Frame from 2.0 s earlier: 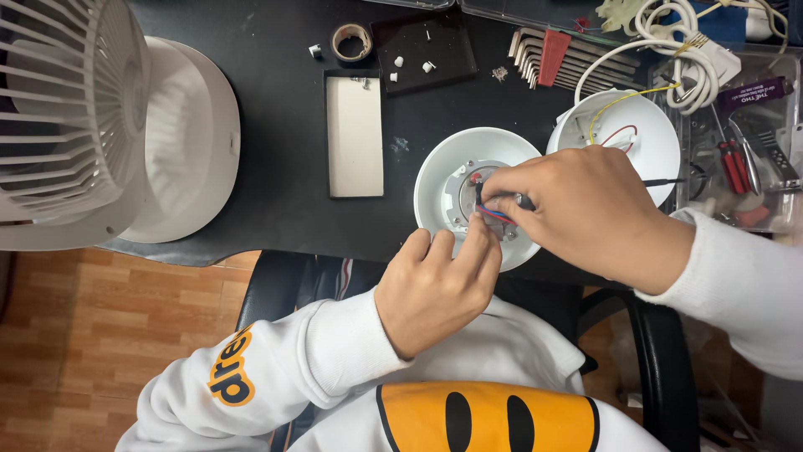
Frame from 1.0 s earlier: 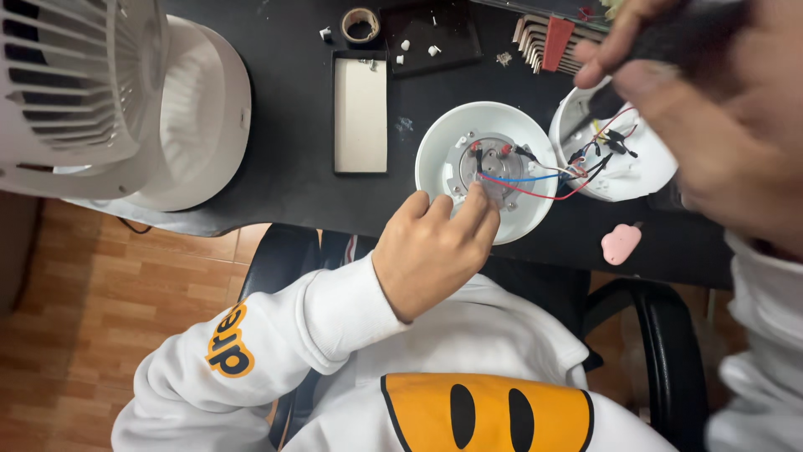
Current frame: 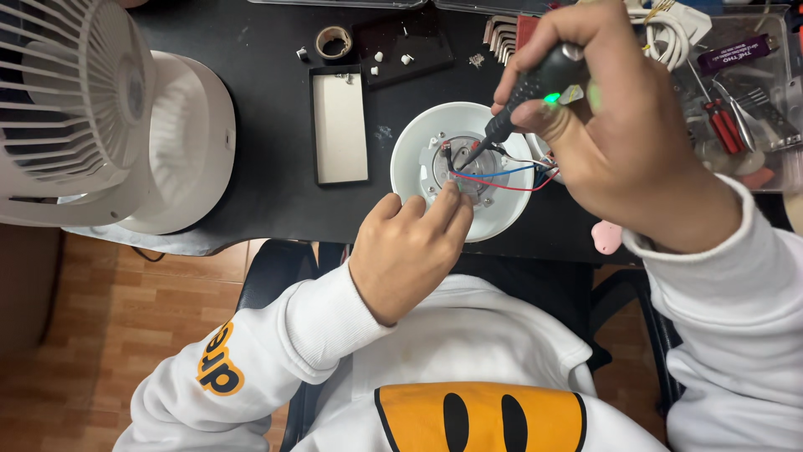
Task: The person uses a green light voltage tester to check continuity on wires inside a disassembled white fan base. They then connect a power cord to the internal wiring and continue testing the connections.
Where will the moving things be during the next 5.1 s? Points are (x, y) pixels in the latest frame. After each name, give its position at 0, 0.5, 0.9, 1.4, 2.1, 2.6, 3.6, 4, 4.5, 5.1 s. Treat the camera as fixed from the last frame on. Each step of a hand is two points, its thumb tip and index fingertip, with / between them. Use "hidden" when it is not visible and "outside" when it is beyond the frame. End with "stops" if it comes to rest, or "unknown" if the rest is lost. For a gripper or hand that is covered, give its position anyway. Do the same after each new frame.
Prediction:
black voltage tester screwdriver: (527, 98) (525, 87) (521, 85) (515, 87) (496, 113) (487, 110) (522, 100) (507, 95) (504, 91) (482, 109)
right hand: (509, 100)/(536, 56) (511, 79)/(533, 37) (503, 82)/(526, 40) (504, 87)/(522, 41) (469, 111)/(498, 65) (505, 122)/(501, 71) (519, 104)/(570, 45) (520, 90)/(543, 39) (511, 81)/(575, 21) (476, 113)/(503, 60)

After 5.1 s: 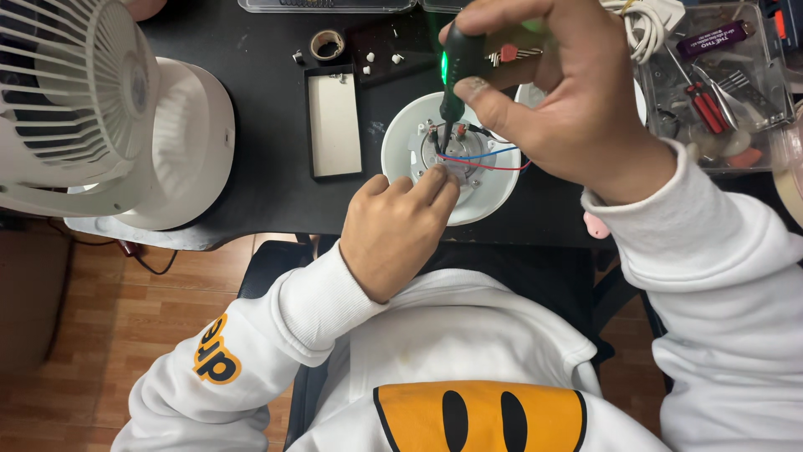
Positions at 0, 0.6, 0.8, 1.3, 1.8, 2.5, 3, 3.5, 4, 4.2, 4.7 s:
black voltage tester screwdriver: (458, 78) (460, 71) (463, 70) (468, 71) (467, 86) (479, 74) (491, 80) (489, 80) (477, 74) (474, 82) (462, 98)
right hand: (454, 83)/(473, 27) (477, 68)/(480, 9) (458, 70)/(485, 16) (483, 75)/(489, 19) (495, 79)/(497, 43) (487, 75)/(514, 21) (500, 70)/(515, 21) (502, 70)/(521, 20) (481, 76)/(500, 9) (499, 75)/(496, 20) (462, 113)/(483, 45)

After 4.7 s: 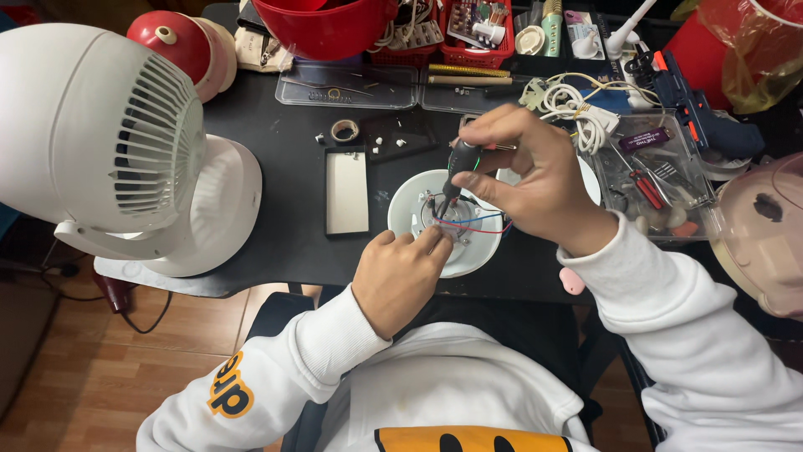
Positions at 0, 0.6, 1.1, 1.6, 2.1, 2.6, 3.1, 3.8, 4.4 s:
right hand: (456, 184)/(471, 139) (462, 171)/(472, 133) (457, 174)/(468, 135) (449, 178)/(462, 143) (468, 165)/(463, 137) (456, 178)/(462, 146) (448, 175)/(468, 145) (457, 167)/(459, 141) (468, 173)/(475, 150)

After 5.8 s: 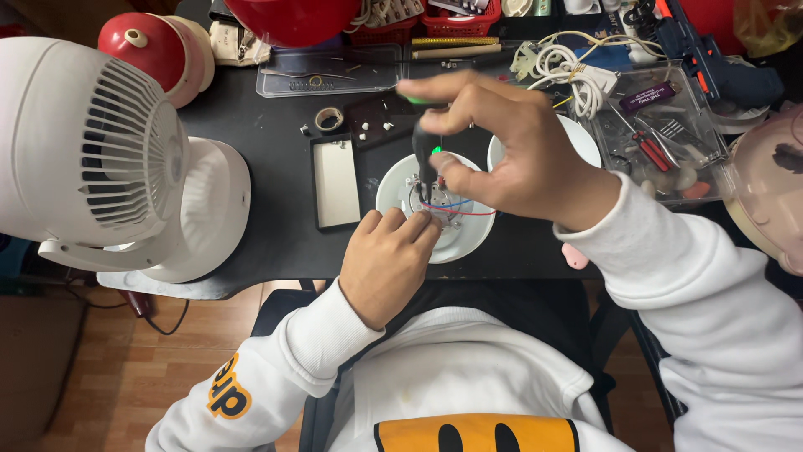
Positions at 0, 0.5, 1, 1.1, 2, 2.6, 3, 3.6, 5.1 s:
right hand: (434, 155)/(438, 135) (417, 168)/(434, 138) (429, 162)/(432, 142) (417, 172)/(433, 147) (417, 166)/(436, 130) (441, 167)/(428, 148) (425, 168)/(424, 145) (417, 181)/(430, 142) (411, 179)/(433, 150)

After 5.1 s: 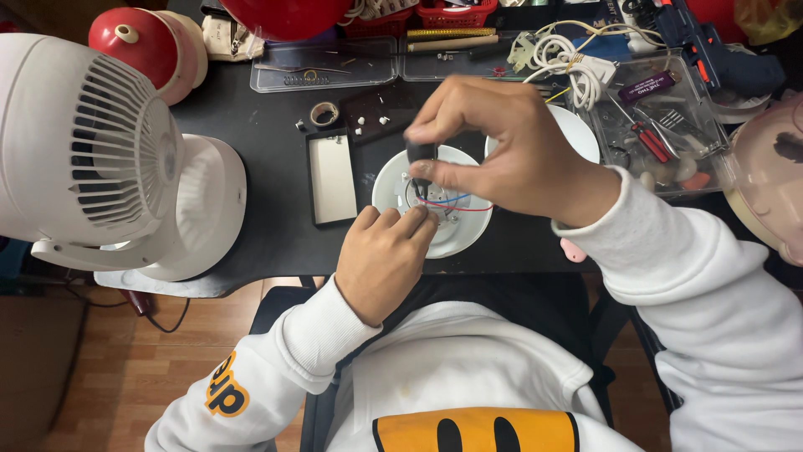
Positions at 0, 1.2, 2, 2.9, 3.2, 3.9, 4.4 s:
black voltage tester screwdriver: (420, 158) (429, 152) (435, 149) (427, 162) (435, 156) (428, 158) (422, 161)
right hand: (405, 173)/(427, 143) (411, 164)/(442, 137) (417, 168)/(447, 133) (421, 176)/(448, 151) (435, 154)/(456, 146) (415, 173)/(448, 147) (420, 177)/(438, 152)

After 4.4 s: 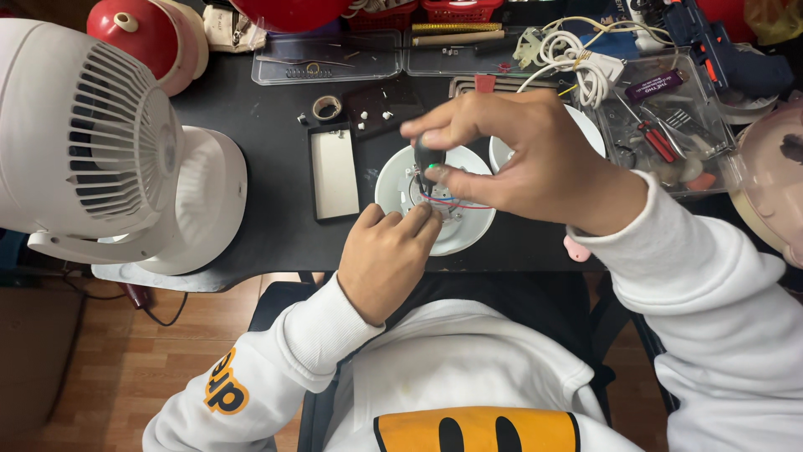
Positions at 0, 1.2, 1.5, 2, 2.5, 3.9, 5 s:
black voltage tester screwdriver: (428, 157) (606, 79) (605, 79) (585, 89) (579, 93) (583, 92) (543, 114)
left hand: (416, 221)/(429, 219) (328, 111)/(324, 121) (327, 139)/(335, 138) (324, 138)/(330, 136) (321, 138)/(332, 133) (315, 129)/(308, 141) (447, 187)/(454, 185)
right hand: (425, 173)/(445, 147) (636, 69)/(702, 42) (633, 68)/(699, 45) (608, 83)/(677, 53) (601, 86)/(666, 54) (609, 86)/(672, 57) (569, 110)/(632, 80)

